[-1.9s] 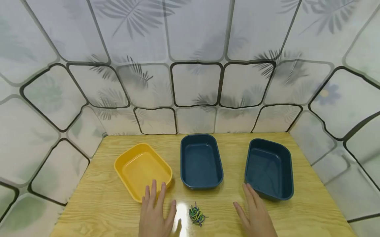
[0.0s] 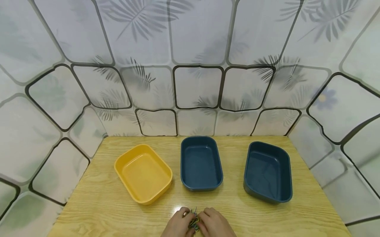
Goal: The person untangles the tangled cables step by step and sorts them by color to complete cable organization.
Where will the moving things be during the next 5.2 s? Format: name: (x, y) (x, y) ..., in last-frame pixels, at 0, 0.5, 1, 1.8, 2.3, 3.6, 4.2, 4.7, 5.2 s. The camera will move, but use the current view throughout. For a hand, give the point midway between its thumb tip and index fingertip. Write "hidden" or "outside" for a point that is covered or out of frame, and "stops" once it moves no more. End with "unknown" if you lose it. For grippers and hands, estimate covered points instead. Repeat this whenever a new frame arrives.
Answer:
tangled bundle of colored cables: (194, 222) (192, 221) (192, 213) (192, 219) (190, 221) (169, 216) (170, 217) (172, 221) (158, 223)
thin green cable: hidden hidden hidden hidden hidden (202, 188) (199, 193) (204, 202) (206, 155)
left hand: (195, 222) (195, 219) (194, 209) (205, 215) (204, 215) (184, 207) (185, 210) (186, 214) (172, 216)
right hand: (197, 221) (196, 219) (197, 215) (202, 213) (203, 218) (232, 181) (215, 197) (223, 196) (230, 172)

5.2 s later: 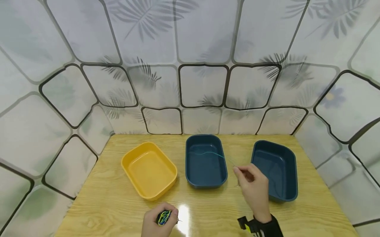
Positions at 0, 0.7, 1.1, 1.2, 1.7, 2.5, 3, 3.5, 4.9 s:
tangled bundle of colored cables: (164, 217) (159, 222) (162, 220) (162, 219) (158, 217) (182, 226) (184, 226) (181, 224) (174, 213)
thin green cable: (211, 153) (155, 165) (152, 166) (153, 166) (145, 181) stops
thin blue cable: hidden hidden hidden hidden hidden hidden hidden (195, 224) (202, 198)
left hand: (177, 211) (173, 215) (176, 213) (176, 212) (172, 207) (193, 221) (197, 221) (193, 219) (186, 210)
right hand: (234, 170) (164, 162) (158, 170) (158, 171) (166, 186) (189, 222) (194, 222) (197, 217) (218, 189)

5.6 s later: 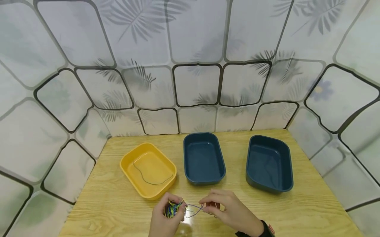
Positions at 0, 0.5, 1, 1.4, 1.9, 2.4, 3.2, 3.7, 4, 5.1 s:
tangled bundle of colored cables: (172, 209) (173, 210) (175, 212) (170, 213) (175, 211) (179, 207) (189, 212) (190, 213) (189, 215) (173, 216)
thin blue cable: (197, 209) (203, 203) (215, 186) (259, 149) (270, 162) (264, 167) (261, 178) stops
thin yellow cable: hidden hidden hidden hidden hidden hidden hidden hidden (200, 211) (214, 191)
left hand: (184, 204) (187, 203) (185, 207) (181, 207) (185, 204) (187, 201) (200, 207) (200, 208) (201, 211) (185, 213)
right hand: (201, 206) (211, 202) (234, 179) (274, 160) (280, 165) (275, 170) (214, 193) (202, 211) (201, 213) (234, 181)

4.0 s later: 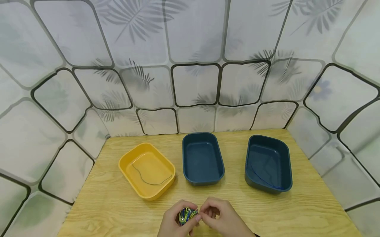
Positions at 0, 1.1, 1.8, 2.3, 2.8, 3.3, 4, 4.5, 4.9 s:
tangled bundle of colored cables: (187, 215) (171, 217) (168, 218) (172, 218) (172, 219) (174, 218) (180, 220) (179, 223) (177, 224)
thin yellow cable: (198, 212) (213, 191) (226, 157) (220, 157) (204, 163) (198, 162) stops
left hand: (199, 211) (183, 214) (180, 214) (183, 215) (184, 215) (186, 214) (191, 216) (193, 221) (191, 223)
right hand: (200, 213) (233, 181) (253, 166) (238, 163) (217, 166) (205, 181) (188, 217) (193, 218) (200, 207)

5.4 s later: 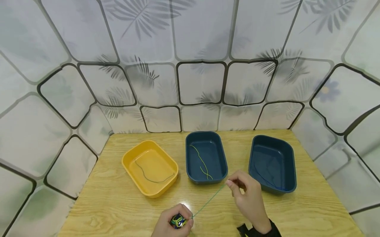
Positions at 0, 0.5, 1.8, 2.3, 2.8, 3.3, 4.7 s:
tangled bundle of colored cables: (179, 221) (178, 218) (176, 211) (172, 213) (173, 216) hidden (159, 216)
thin green cable: (210, 200) (215, 193) (208, 178) (192, 201) (194, 201) hidden (156, 169)
left hand: (190, 220) (189, 217) (188, 205) (186, 208) (186, 211) unknown
right hand: (229, 182) (241, 170) (192, 197) (194, 201) (201, 195) unknown

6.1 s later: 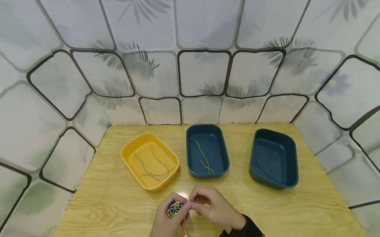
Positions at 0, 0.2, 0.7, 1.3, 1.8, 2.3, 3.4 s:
tangled bundle of colored cables: (175, 209) (172, 209) (171, 213) (153, 214) (160, 213) (163, 213) (166, 213)
thin blue cable: (189, 203) (191, 198) (200, 189) (265, 140) (279, 145) (284, 147) (272, 167)
left hand: (190, 206) (187, 204) (182, 207) (167, 209) (173, 209) (176, 209) (178, 209)
right hand: (191, 203) (195, 195) (216, 176) (284, 149) (309, 154) (312, 162) (286, 170)

